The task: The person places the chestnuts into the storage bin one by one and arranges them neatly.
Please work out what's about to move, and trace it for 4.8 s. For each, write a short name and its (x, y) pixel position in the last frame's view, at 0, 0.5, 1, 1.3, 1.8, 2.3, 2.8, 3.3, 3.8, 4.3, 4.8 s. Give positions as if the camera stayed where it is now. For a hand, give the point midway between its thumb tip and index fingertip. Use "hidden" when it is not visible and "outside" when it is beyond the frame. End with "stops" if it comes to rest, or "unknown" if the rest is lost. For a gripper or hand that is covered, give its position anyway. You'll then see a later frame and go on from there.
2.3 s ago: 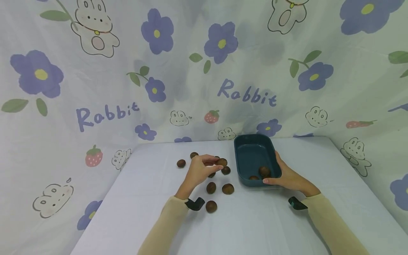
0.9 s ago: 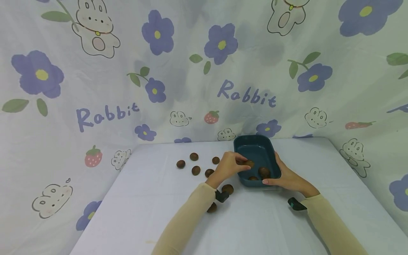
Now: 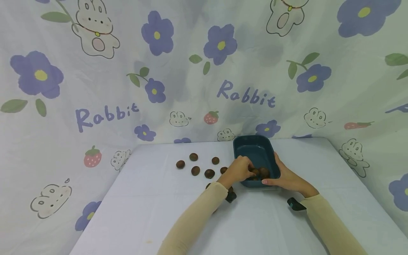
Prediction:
brown chestnut: (180, 164) (180, 164) (180, 164) (180, 164) (180, 164) (180, 164) (180, 164) (180, 163) (180, 164) (181, 159) (188, 154)
left hand: (249, 174) (253, 177) (254, 176) (249, 168) (215, 156) (184, 151) (169, 156) (170, 163) (172, 165) (173, 160) (180, 154)

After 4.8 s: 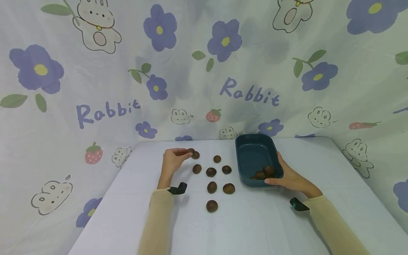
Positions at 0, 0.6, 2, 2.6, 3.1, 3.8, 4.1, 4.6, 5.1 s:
brown chestnut: (191, 152) (204, 149) (243, 159) (249, 167) (250, 171) (250, 174) stops
left hand: (182, 152) (195, 149) (236, 159) (243, 168) (244, 174) (244, 177) (244, 177) (243, 165) (212, 152)

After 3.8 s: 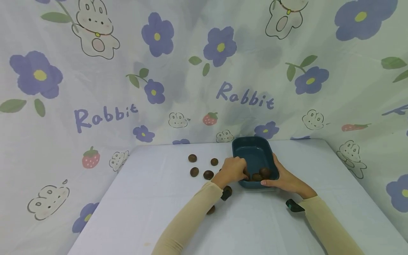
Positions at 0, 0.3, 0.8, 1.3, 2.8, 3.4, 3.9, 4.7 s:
brown chestnut: (194, 172) (194, 172) (194, 172) hidden (194, 171) (195, 171) (194, 167) (207, 158)
left hand: (241, 179) (241, 179) (240, 167) (209, 155) (187, 171) (188, 173) (188, 168) (199, 160)

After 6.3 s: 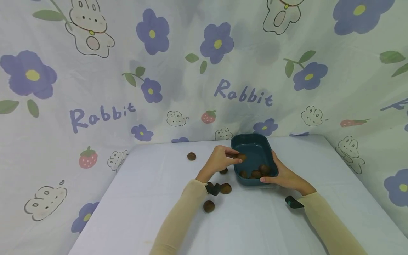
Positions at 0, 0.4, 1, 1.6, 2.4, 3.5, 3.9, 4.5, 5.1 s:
brown chestnut: (242, 157) (247, 161) (248, 165) (250, 167) stops
left hand: (234, 158) (241, 162) (243, 166) (245, 169) (247, 169) (201, 151) (184, 147) (181, 151) (183, 157)

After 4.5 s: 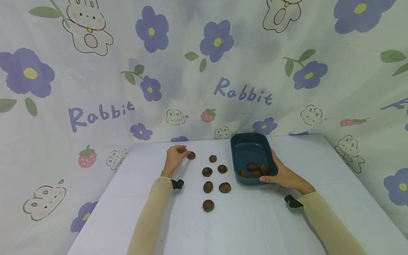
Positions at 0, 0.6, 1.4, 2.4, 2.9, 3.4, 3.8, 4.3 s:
brown chestnut: (191, 155) (191, 155) (191, 155) (204, 153) (212, 152) (221, 154) (227, 154) (234, 158)
left hand: (180, 150) (183, 155) (184, 156) (197, 154) (205, 153) (213, 155) (221, 156) (228, 160)

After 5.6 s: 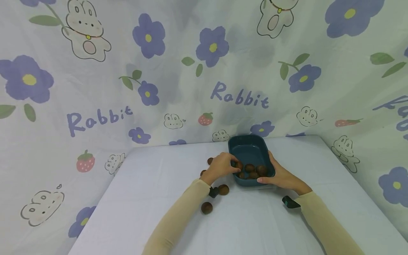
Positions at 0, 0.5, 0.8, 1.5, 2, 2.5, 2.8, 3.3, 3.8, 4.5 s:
brown chestnut: (238, 166) (240, 169) (242, 170) stops
left hand: (233, 168) (236, 171) (238, 172) (237, 169) (217, 156) (198, 158) (194, 160) (194, 169) (198, 174) (199, 176)

